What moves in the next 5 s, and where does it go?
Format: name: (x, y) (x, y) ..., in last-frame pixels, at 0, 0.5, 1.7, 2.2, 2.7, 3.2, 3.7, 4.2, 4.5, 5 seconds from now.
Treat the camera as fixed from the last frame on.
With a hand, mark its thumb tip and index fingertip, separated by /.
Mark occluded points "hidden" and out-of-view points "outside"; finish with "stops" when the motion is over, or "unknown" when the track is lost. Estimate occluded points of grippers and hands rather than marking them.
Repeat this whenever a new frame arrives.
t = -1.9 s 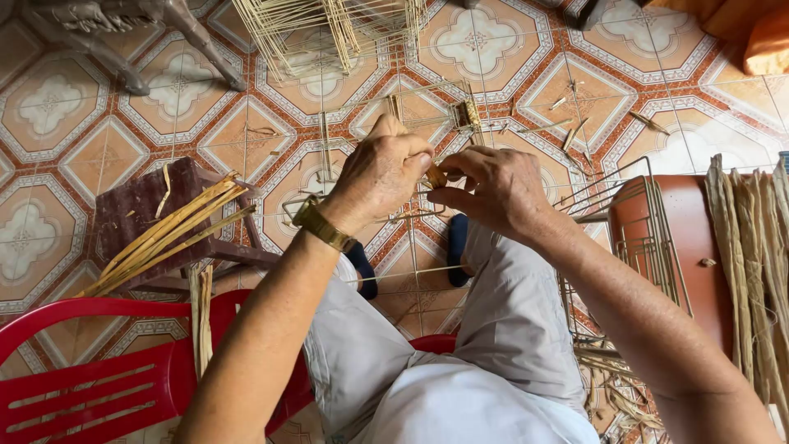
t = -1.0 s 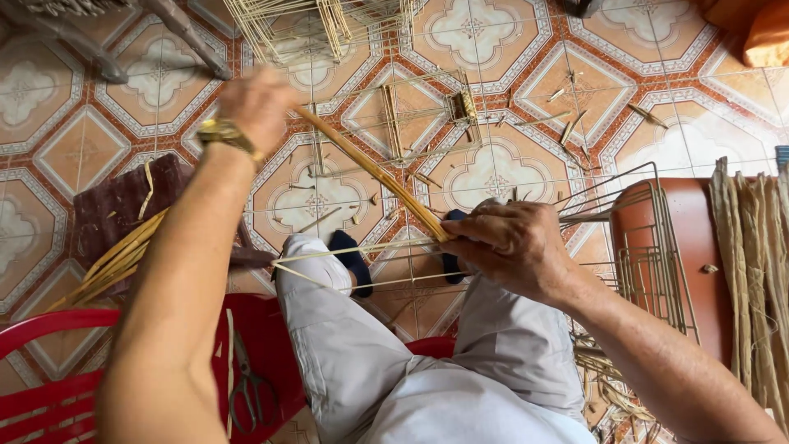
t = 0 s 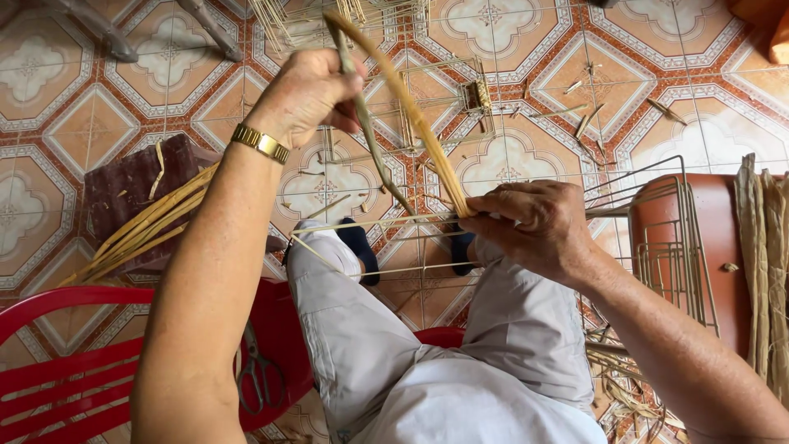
rectangular wire basket frame: (422, 239) (419, 242) (423, 227) (412, 224) (410, 216) (411, 212) (410, 218) (414, 221) (408, 222) (408, 196)
long dried water hyacinth strip: (376, 55) (369, 54) (371, 60) (446, 230) (424, 293) (427, 238) (455, 247) (446, 274) (444, 280) (464, 247)
left hand: (360, 76)/(366, 78) (354, 68)/(354, 68) (402, 222)/(420, 184) (449, 303)/(460, 282) (366, 426)/(391, 397) (442, 209)/(426, 193) (457, 205)/(469, 210) (344, 104)/(340, 93) (436, 237)/(438, 223) (439, 174)/(426, 170)
right hand: (469, 222)/(471, 204) (467, 225)/(469, 207) (457, 204)/(462, 183) (444, 170)/(452, 169) (442, 143)/(443, 143) (451, 160)/(443, 148) (446, 159)/(445, 151) (451, 183)/(462, 184) (447, 213)/(459, 190) (436, 191)/(446, 149)

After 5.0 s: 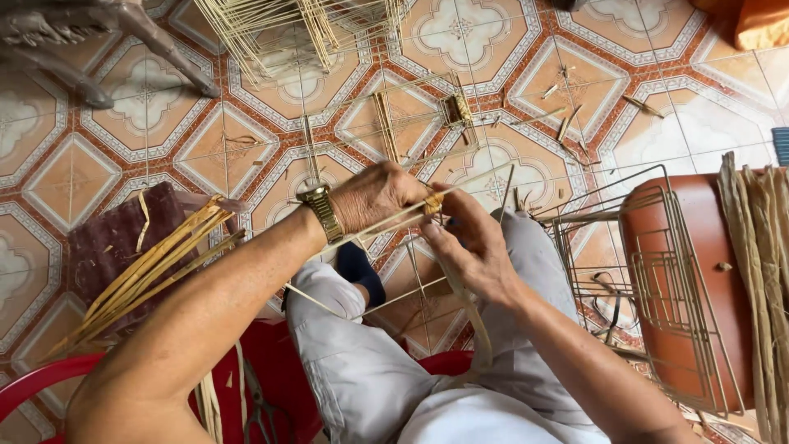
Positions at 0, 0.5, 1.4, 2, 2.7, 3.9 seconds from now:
long dried water hyacinth strip: (462, 290) (413, 272) (324, 99) (332, 166) (346, 170) (370, 73)
left hand: (430, 215)/(416, 210) (395, 177)/(393, 185) (300, 16)/(297, 11) (306, 165)/(312, 159) (398, 250)/(409, 237) (419, 146)/(417, 157)
right hand: (429, 238)/(435, 192) (432, 212)/(420, 206) (433, 212)/(426, 204) (435, 211)/(430, 203) (437, 208)/(425, 202) (430, 196)/(412, 196)

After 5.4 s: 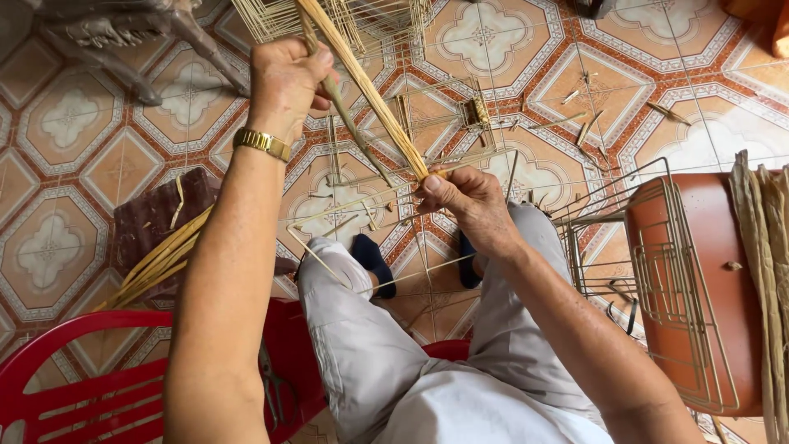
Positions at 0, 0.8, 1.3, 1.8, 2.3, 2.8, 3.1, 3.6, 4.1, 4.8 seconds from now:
rectangular wire basket frame: (409, 220) (416, 225) (413, 225) (411, 227) (413, 237) (410, 234) (413, 227) (414, 214) (410, 223) (410, 223)
long dried water hyacinth strip: (345, 55) (394, 96) (376, 102) (378, 134) (443, 295) (444, 292) (433, 305) (423, 287) (447, 288) (324, 103)
left hand: (325, 51)/(331, 55) (392, 211)/(385, 165) (407, 225)/(395, 173) (428, 203)/(433, 195) (486, 351)/(483, 348) (484, 349)/(486, 337) (320, 215)/(304, 196) (419, 216)/(436, 203) (405, 191)/(410, 183) (299, 83)/(304, 80)
right hand: (433, 182)/(423, 183) (433, 182)/(424, 186) (433, 182)/(426, 188) (440, 181)/(430, 188) (434, 181)/(421, 183) (419, 219)/(422, 216) (413, 206)/(425, 196) (422, 191)/(437, 186) (424, 206)/(425, 189) (428, 203)/(430, 189)

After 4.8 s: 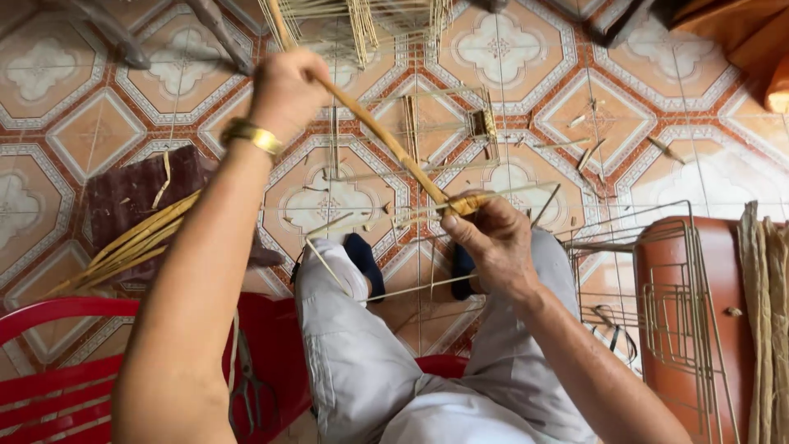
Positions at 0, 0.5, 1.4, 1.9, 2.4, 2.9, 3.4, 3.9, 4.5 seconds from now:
long dried water hyacinth strip: (351, 105) (363, 98) (373, 176) (408, 199) (382, 139) (352, 67) (417, 96) (363, 89) (409, 65)
left hand: (324, 80)/(330, 77) (332, 21)/(325, 33) (354, 166)/(364, 160) (402, 232)/(423, 218) (453, 203)/(444, 175) (446, 145)/(439, 161) (433, 65)/(428, 29) outside (384, 98)/(383, 103)
right hand: (449, 223)/(451, 208) (446, 214)/(448, 198) (447, 212)/(449, 200) (458, 206)/(452, 206) (471, 173)/(452, 192) (463, 166)/(443, 184) (442, 203)/(429, 191) (437, 219)/(435, 212) (439, 209)/(431, 206)

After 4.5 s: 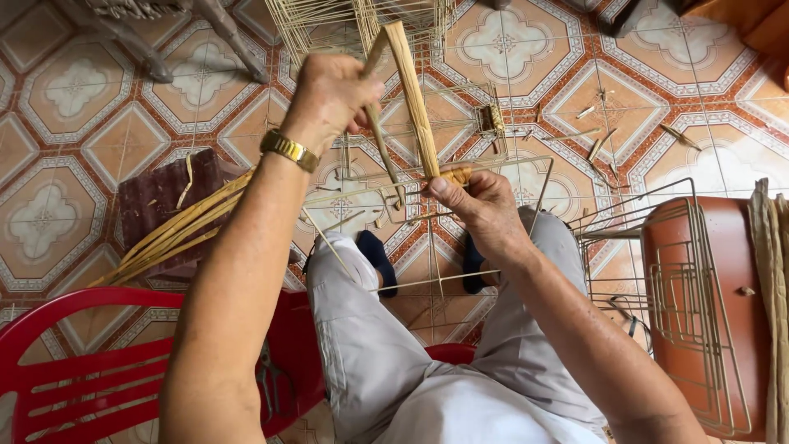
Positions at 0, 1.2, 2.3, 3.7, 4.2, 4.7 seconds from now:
long dried water hyacinth strip: (401, 49) (464, 280) (442, 299) (371, 85) (386, 160) (386, 160)
left hand: (379, 84)/(379, 89) (492, 376)/(488, 368) (423, 224)/(431, 219) outside/(333, 8) (366, 149)/(376, 139) (365, 148)/(374, 140)
right hand: (434, 186)/(428, 186) (463, 160)/(449, 169) (426, 200)/(448, 197) (431, 207)/(435, 193) stops

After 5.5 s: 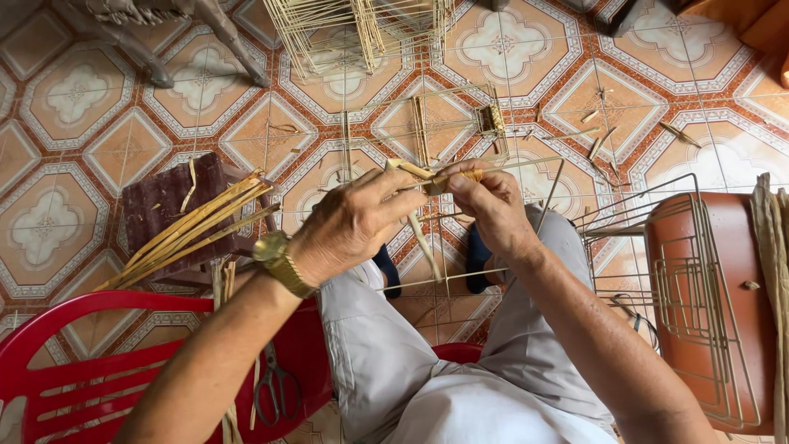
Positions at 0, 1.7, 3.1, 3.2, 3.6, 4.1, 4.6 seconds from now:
rectangular wire basket frame: (438, 220) (422, 231) (428, 210) (429, 203) (430, 210) stops
long dried water hyacinth strip: (404, 197) (325, 110) (407, 150) (423, 168) (440, 246) (442, 269) (441, 256)
right hand: (456, 182)/(443, 182) (447, 182)/(424, 193) (455, 143)/(429, 157) (457, 135)/(432, 150) (456, 138)/(431, 151) (421, 178)/(433, 171) (419, 168)/(437, 166)

